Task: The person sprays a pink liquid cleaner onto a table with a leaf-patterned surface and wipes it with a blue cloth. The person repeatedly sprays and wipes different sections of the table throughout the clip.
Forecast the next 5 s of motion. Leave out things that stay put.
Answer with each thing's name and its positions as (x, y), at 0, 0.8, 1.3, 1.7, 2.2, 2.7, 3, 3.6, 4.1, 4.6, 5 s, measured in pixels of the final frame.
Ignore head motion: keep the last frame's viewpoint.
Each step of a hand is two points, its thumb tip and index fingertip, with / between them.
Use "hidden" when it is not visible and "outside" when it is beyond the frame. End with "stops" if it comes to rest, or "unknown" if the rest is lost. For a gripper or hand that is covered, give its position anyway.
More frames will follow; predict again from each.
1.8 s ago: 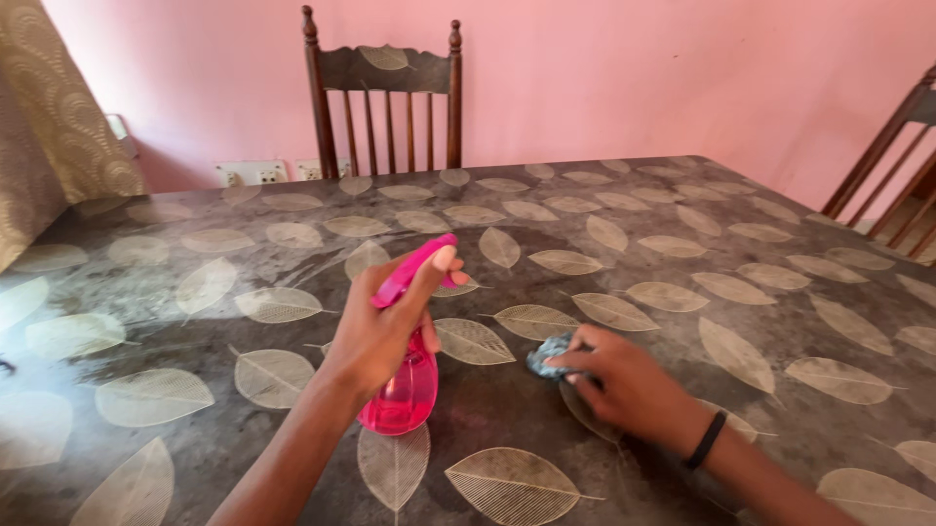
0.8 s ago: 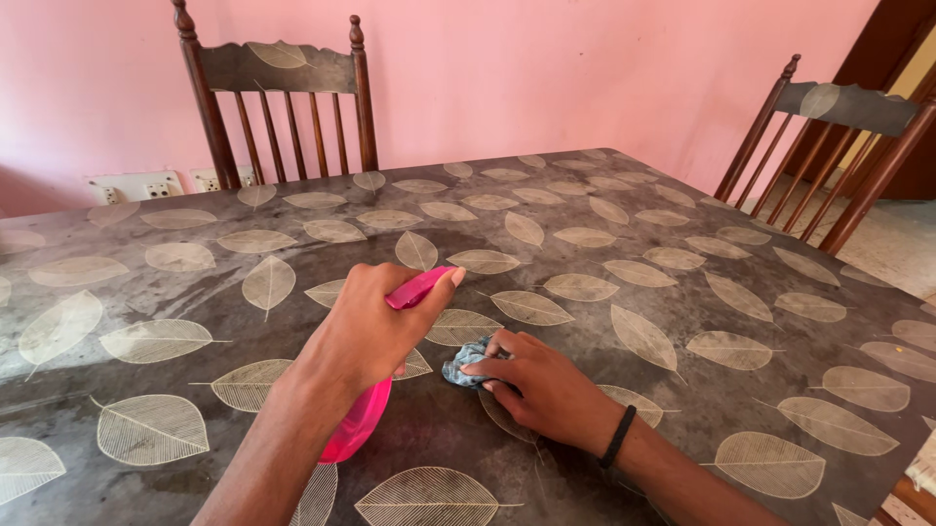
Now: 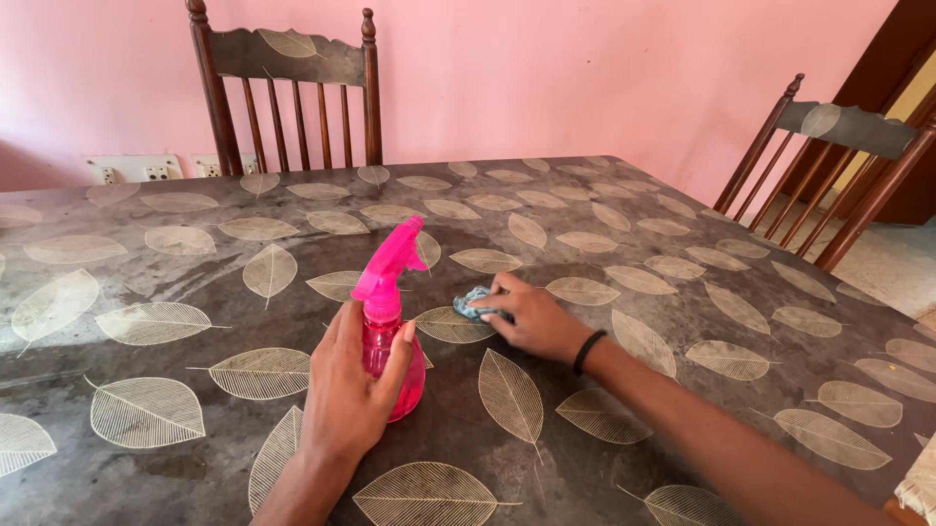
pink spray bottle: (385, 330) (374, 334) (374, 333) (374, 332) (369, 334) stops
blue cloth: (475, 304) (546, 263) (469, 268) (569, 277) (596, 299) (510, 338) (591, 298) (596, 300) (523, 336) (472, 397) (606, 316)
left hand: (409, 327)/(384, 307) (401, 330)/(380, 315) (399, 331)/(377, 311) (400, 331)/(380, 314) (393, 336)/(378, 321) stops
right hand: (498, 315)/(485, 305) (554, 273)/(543, 264) (493, 276)/(478, 268) (581, 293)/(565, 281) (600, 313)/(581, 299) (531, 356)/(508, 343) (598, 311)/(587, 298) (600, 311)/(587, 298) (545, 354)/(526, 345) (506, 407)/(494, 389) (610, 323)/(605, 312)

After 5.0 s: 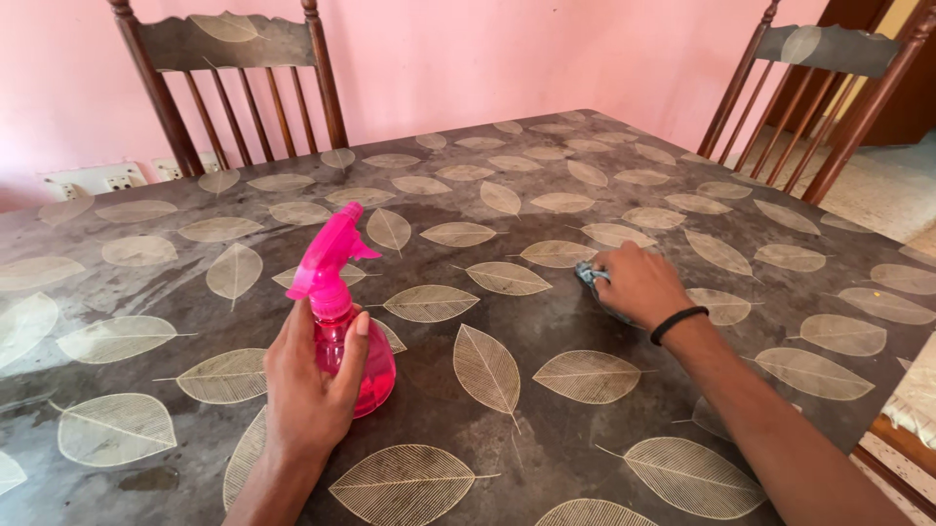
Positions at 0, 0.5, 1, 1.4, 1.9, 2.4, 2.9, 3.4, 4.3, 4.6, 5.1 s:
pink spray bottle: (336, 319) (341, 321) (343, 319) (315, 343) (295, 364) stops
blue cloth: (589, 275) (451, 373) (468, 328) (502, 280) (469, 308) (439, 331) (446, 327) (436, 332) (444, 324) (456, 313) (429, 338)
left hand: (362, 318)/(345, 305) (368, 318)/(349, 305) (367, 318)/(346, 308) (344, 343)/(324, 332) (327, 365)/(301, 351) stops
right hand: (594, 282)/(588, 271) (484, 386)/(459, 376) (490, 351)/(470, 338) (507, 291)/(499, 281) (481, 322)/(467, 311) (459, 343)/(443, 331) (462, 338)/(446, 324) (454, 347)/(437, 332) (459, 342)/(442, 327) (466, 329)/(452, 315) (448, 354)/(432, 340)

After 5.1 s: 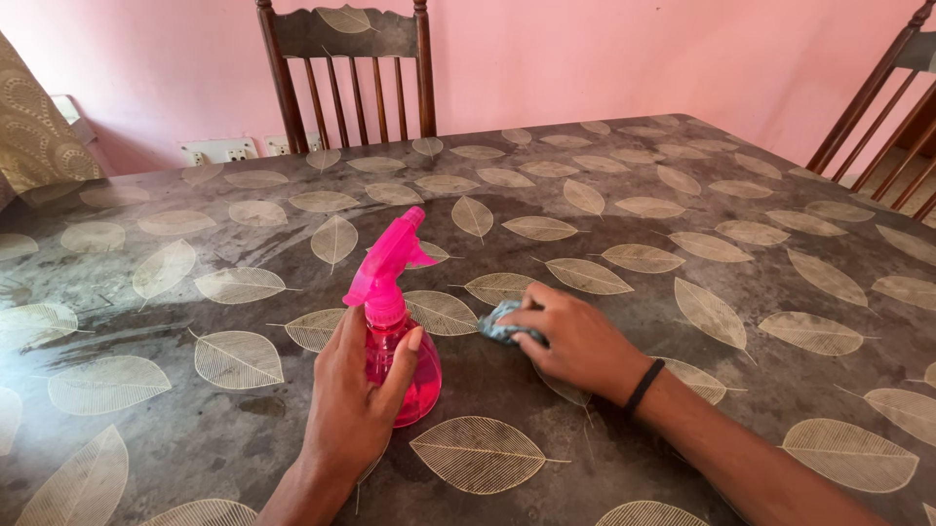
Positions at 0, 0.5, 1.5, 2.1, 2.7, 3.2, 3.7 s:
pink spray bottle: (389, 326) (388, 328) (387, 332) (389, 329) (389, 333) (389, 329) (359, 285)
blue cloth: (503, 323) (491, 337) (533, 301) (539, 295) (530, 306) (535, 299) (519, 298)
left hand: (416, 333)/(397, 317) (415, 335)/(396, 320) (414, 339)/(396, 320) (414, 337)/(395, 319) (414, 339)/(394, 313) (414, 337)/(395, 316) (386, 296)/(360, 280)
right hand: (520, 341)/(506, 325) (512, 354)/(496, 337) (546, 318)/(531, 303) (543, 312)/(533, 299) (542, 325)/(529, 308) (538, 317)/(527, 301) (523, 318)/(517, 298)

